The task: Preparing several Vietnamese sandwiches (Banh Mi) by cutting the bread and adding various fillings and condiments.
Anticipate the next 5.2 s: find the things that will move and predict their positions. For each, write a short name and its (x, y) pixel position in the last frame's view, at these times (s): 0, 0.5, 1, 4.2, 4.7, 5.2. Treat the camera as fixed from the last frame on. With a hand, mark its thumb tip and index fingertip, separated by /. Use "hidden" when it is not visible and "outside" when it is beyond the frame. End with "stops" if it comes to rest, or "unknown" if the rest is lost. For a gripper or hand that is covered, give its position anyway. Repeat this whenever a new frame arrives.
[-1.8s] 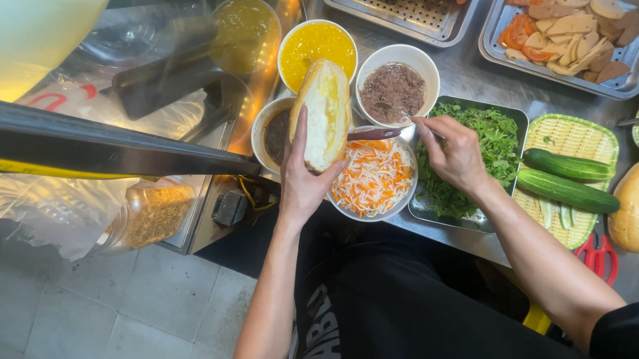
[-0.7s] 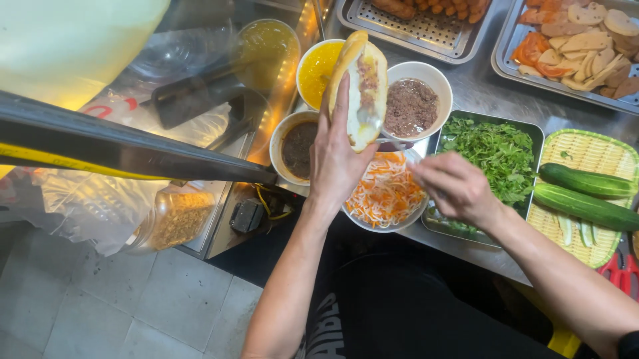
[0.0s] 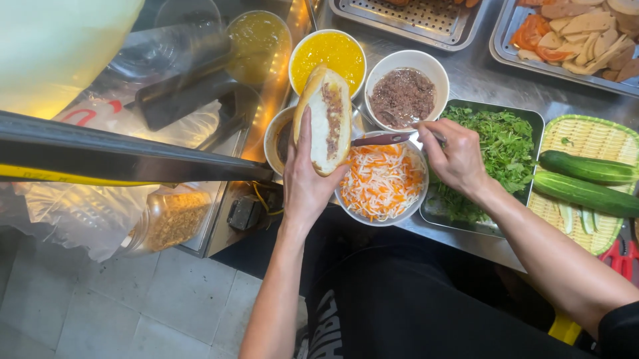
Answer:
split baguette roll: (326, 120) (363, 110) (349, 82) outside outside outside
metal pâté spoon: (419, 127) (404, 91) (389, 163) outside stops
left hand: (348, 167)/(302, 107) (377, 165)/(342, 92) (368, 147)/(324, 63) outside outside outside
right hand: (423, 130)/(421, 125) (441, 108)/(432, 99) (422, 203)/(413, 193) unknown

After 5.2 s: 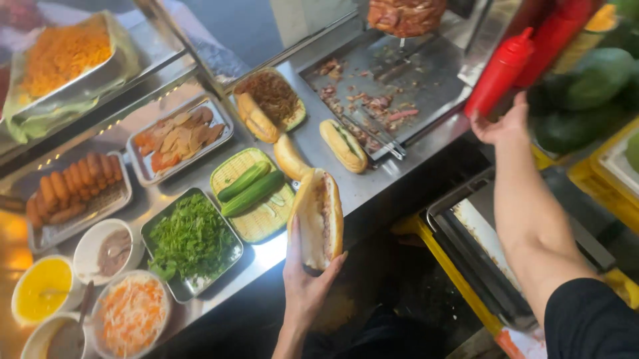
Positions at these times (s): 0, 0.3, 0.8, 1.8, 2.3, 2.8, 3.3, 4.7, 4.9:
split baguette roll: (318, 218) (302, 196) (298, 185) (311, 174) (308, 131) (310, 139) (310, 139) hidden hidden
split baguette roll: (291, 158) (291, 158) (291, 158) (291, 158) (291, 158) (291, 158) (305, 191) (141, 326) (120, 342)
red squeeze bottle: (499, 76) (491, 72) (357, 138) (402, 128) (500, 92) (489, 94) hidden hidden hidden
left hand: (339, 257)/(290, 217) (329, 225)/(276, 201) (329, 213)/(280, 187) (340, 202)/(290, 171) (307, 146)/(282, 138) (300, 163)/(271, 166) (319, 208)/(272, 185) outside outside
right hand: (524, 87)/(488, 101) (505, 68)/(471, 78) (343, 162)/(350, 130) (412, 111)/(405, 116) (516, 84)/(469, 120) (493, 107)/(467, 111) (308, 196)/(296, 142) outside/(44, 348) outside/(4, 357)

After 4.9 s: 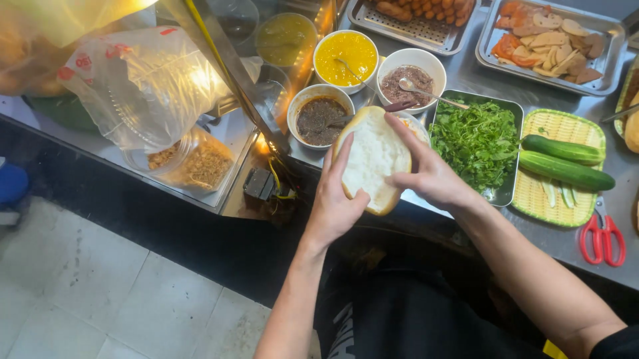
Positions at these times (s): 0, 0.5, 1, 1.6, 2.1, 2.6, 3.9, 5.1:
split baguette roll: (373, 160) (342, 137) (323, 119) (319, 114) (318, 113) (328, 92) (313, 109) (344, 100)
metal butter spoon: (352, 73) (352, 73) (352, 73) (363, 52) (370, 58) (360, 61) (363, 43) (363, 43)
left hand: (363, 190)/(351, 133) (332, 165)/(321, 130) (354, 140)/(303, 102) (351, 133)/(301, 95) (350, 130)/(300, 93) (355, 115)/(304, 66) (341, 139)/(297, 86) (374, 125)/(336, 72)
right hand: (392, 183)/(388, 115) (364, 150)/(359, 91) (371, 82)/(373, 57) (377, 39)/(372, 41) (383, 41)/(376, 48) (386, 51)/(376, 51) (393, 67)/(391, 51) (444, 83)/(434, 85)

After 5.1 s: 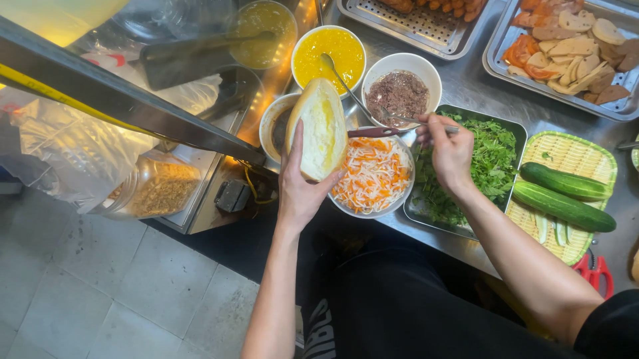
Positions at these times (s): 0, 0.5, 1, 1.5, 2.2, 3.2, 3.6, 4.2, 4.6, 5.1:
split baguette roll: (318, 130) (368, 101) (359, 107) (337, 129) (337, 120) (326, 134) (473, 183) outside outside outside
metal pâté spoon: (424, 124) (402, 93) (427, 102) (432, 91) (418, 107) (428, 106) (426, 105) (423, 104) stops
left hand: (341, 175)/(298, 118) (382, 153)/(343, 79) (366, 169)/(340, 95) (350, 184)/(320, 119) (360, 164)/(316, 104) (337, 183)/(317, 127) (455, 240)/(461, 168) outside outside outside
right hand: (429, 119)/(419, 118) (431, 118)/(422, 111) (462, 102)/(447, 101) (452, 90)/(440, 90) (448, 105)/(435, 105) (448, 111)/(439, 108) (594, 184)/(589, 167) outside outside outside

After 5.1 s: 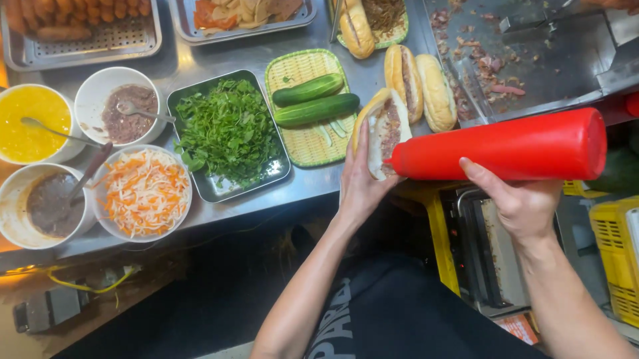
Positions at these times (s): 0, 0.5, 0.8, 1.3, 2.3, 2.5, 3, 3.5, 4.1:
split baguette roll: (382, 133) (380, 136) (425, 145) (471, 79) (213, 224) (184, 228) (181, 173) (195, 174) (225, 170)
red squeeze bottle: (499, 148) (520, 135) (559, 122) outside hidden hidden hidden hidden hidden
metal tongs: (471, 92) (471, 92) (471, 92) (471, 92) (296, 134) (274, 143) (248, 168) (262, 170) (302, 176)
bunch of green herbs: hidden hidden hidden hidden hidden hidden (129, 173) (179, 194) (226, 173)
left hand: (405, 179)/(361, 118) (399, 184)/(357, 121) (438, 197)/(409, 124) (486, 132)/(434, 67) (254, 239)/(185, 229) (226, 245)/(157, 235) (233, 183)/(148, 176) (253, 194)/(163, 182) (272, 193)/(194, 175)
right hand: (468, 165)/(499, 143) (491, 142)/(528, 125) (585, 120)/(570, 112) outside/(584, 112) (315, 152)/(312, 126) (281, 161)/(276, 140) (259, 200)/(258, 168) (276, 196)/(272, 165) (323, 203)/(316, 166)

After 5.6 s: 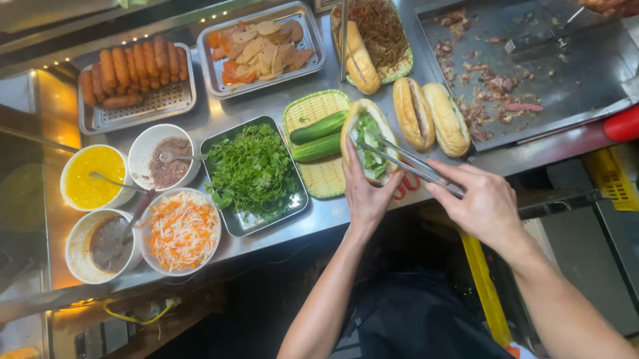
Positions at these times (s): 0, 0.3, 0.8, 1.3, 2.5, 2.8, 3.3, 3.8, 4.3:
split baguette roll: (413, 114) (413, 114) (413, 114) (353, 110) (217, 207) (212, 194) (232, 182) (231, 181) (244, 186)
split baguette roll: (369, 142) (386, 147) (391, 122) (385, 133) stops
metal tongs: (414, 165) (475, 122) (490, 111) (424, 128) (262, 184) (261, 182) (233, 189) (266, 237) (358, 174)
bunch of green herbs: (370, 143) (390, 146) (399, 120) (388, 135) stops
bunch of green herbs: hidden hidden hidden hidden hidden hidden (195, 204) (198, 195) (223, 197)
left hand: (401, 175)/(341, 140) (419, 168)/(373, 134) (436, 125)/(397, 95) (367, 136)/(334, 110) (222, 244)/(176, 234) (222, 229)/(167, 220) (247, 221)/(170, 216) (251, 222)/(172, 216) (267, 220)/(198, 213)
right hand: (430, 185)/(434, 158) (483, 136)/(489, 118) (502, 127)/(504, 108) (446, 145)/(448, 125) (280, 200)/(278, 178) (279, 201)/(278, 178) (256, 210)/(254, 183) (287, 251)/(283, 226) (368, 196)/(370, 172)

